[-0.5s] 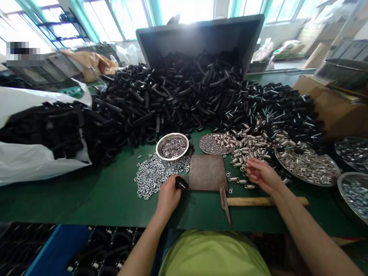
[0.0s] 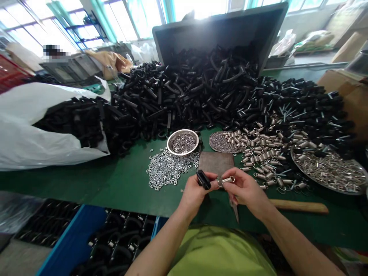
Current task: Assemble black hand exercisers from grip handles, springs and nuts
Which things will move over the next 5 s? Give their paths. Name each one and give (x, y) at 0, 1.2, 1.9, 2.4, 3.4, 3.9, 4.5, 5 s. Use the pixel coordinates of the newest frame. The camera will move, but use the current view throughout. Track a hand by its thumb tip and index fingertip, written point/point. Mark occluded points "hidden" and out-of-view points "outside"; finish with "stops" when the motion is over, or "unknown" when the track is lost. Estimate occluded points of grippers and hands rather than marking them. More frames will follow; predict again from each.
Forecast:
black grip handle: (203, 181) (215, 189) (203, 190) (210, 189) (206, 184) (206, 186) (206, 187) (201, 179)
steel coil spring: (228, 180) (219, 175) (203, 168) (211, 167) (206, 163) (200, 165) (202, 164) (195, 158)
adjusting screw with black knob: hidden hidden hidden hidden hidden (228, 166) (213, 175) (207, 173)
left hand: (220, 183)/(217, 178) (230, 188)/(224, 188) (206, 172)/(213, 178) (208, 166)/(219, 179) (201, 164)/(212, 172) (202, 167)/(205, 173) (204, 168)/(206, 176) (200, 165)/(201, 171)
right hand: (223, 183)/(224, 179) (221, 165)/(219, 164) (241, 151)/(242, 152) (214, 172)/(213, 174) (268, 119)/(269, 120) (230, 170)/(224, 166) (214, 176)/(208, 175) (209, 177)/(206, 165)

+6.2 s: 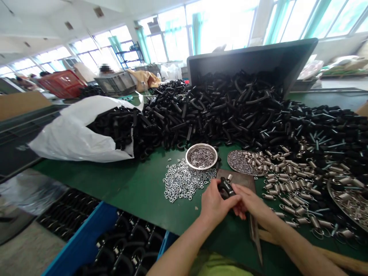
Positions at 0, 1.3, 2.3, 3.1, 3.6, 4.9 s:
black grip handle: (226, 189) (230, 198) (234, 199) (225, 197) (227, 188) (230, 191)
wooden-handled hammer: (290, 247) (290, 247) (290, 247) (290, 247) (290, 247) (269, 195)
steel coil spring: (229, 178) (233, 188) (237, 186) (229, 175) hidden (237, 184)
left hand: (237, 197)/(221, 182) (237, 210)/(228, 191) (239, 209)/(235, 187) (217, 177)/(228, 184) (239, 198)/(234, 179) (236, 205)/(228, 186)
right hand: (231, 184)/(229, 194) (237, 185)/(232, 183) (237, 160)/(239, 157) (234, 185)/(235, 187) (236, 186)/(234, 188) (264, 194)/(255, 183)

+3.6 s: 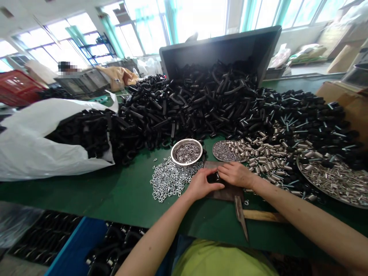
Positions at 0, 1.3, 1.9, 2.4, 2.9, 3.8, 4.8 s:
black grip handle: (213, 179) (217, 181) (214, 175) (233, 193) (230, 191) (232, 192) (219, 212)
black hooked grip handle: hidden hidden hidden hidden hidden (152, 152) (204, 198)
wooden-handled hammer: (273, 217) (249, 179) (276, 209) hidden hidden (289, 218) (289, 218)
steel coil spring: hidden (223, 173) (218, 167) hidden hidden hidden (217, 178)
left hand: (224, 186)/(219, 169) (223, 193)/(214, 176) (222, 184)/(209, 172) (165, 155)/(164, 149) (144, 152)/(137, 152) (149, 151)/(150, 145) (222, 194)/(213, 176)
right hand: (222, 175)/(220, 177) (245, 179)/(237, 170) (261, 208)/(257, 193) (226, 179)/(223, 177) (227, 181)/(225, 179) (232, 178)/(226, 177) (227, 194)/(224, 188)

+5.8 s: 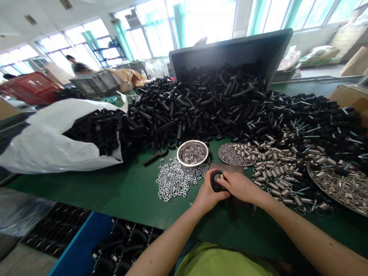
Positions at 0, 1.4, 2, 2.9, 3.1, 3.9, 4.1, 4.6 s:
black grip handle: (230, 203) (228, 199) (228, 199) (228, 198) (228, 197) (217, 179) (210, 183) (216, 186)
black hooked grip handle: (214, 192) (212, 192) (212, 192) (214, 183) (214, 183) (219, 181) (222, 193) (234, 195)
wooden-handled hammer: (302, 227) (302, 227) (302, 227) (302, 227) (294, 221) (298, 221) (306, 228) (298, 223)
steel coil spring: (221, 176) hidden (221, 176) (221, 175) (221, 175) (227, 171) (224, 176) (226, 175)
adjusting screw with black knob: hidden hidden (231, 185) (232, 184) (233, 185) (218, 176) stops
left hand: (229, 196)/(218, 172) (188, 150)/(188, 149) (194, 167)/(194, 166) (221, 182)/(220, 182) (220, 187)/(220, 184) (216, 190)/(219, 180) (223, 191)/(222, 184) (227, 180)/(228, 173)

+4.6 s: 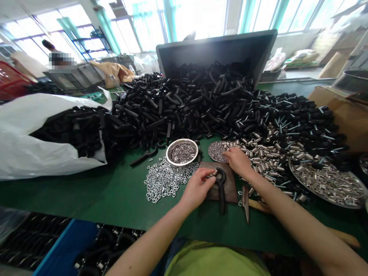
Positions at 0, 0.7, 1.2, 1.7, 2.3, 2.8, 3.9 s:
wooden-handled hammer: (279, 215) (279, 215) (279, 215) (279, 215) (281, 212) (260, 191) (258, 186)
left hand: (214, 178)/(216, 171) (217, 152)/(218, 152) (207, 162)/(204, 163) (216, 179)/(217, 179) (217, 182)/(216, 178) (217, 181)/(214, 177) (210, 190)/(208, 188)
right hand: (227, 158)/(223, 157) (227, 160)/(226, 160) (220, 169)/(218, 170) (220, 172)/(215, 166) (264, 209)/(261, 202) (242, 172)/(239, 163) (243, 185)/(235, 170)

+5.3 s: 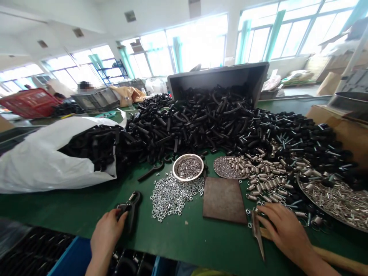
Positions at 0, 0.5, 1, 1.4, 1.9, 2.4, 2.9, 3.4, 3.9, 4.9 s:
wooden-handled hammer: (290, 243) (298, 247) stops
black grip handle: hidden (206, 164) (202, 200) (165, 204) (197, 197) (197, 194) (205, 205) (208, 213) (216, 225) (216, 221)
steel coil spring: hidden hidden hidden hidden (256, 182) (247, 198) (228, 205) (225, 200) (222, 205) (221, 196)
left hand: (127, 210)/(122, 211) (182, 197)/(180, 193) (207, 190)/(206, 184) (179, 199)/(176, 197) (190, 200)/(196, 197) (190, 196)/(195, 192) (218, 209)/(215, 203) (218, 209)/(217, 207) (231, 221)/(227, 212) (216, 197)/(226, 212)
right hand: (260, 218)/(257, 209) (205, 164)/(206, 159) (219, 216)/(210, 212) (259, 184)/(254, 183) (255, 184)/(254, 180) (246, 201)/(245, 197) (226, 208)/(225, 204) (224, 201)/(223, 198) (222, 209)/(219, 205) (237, 193)/(236, 196)

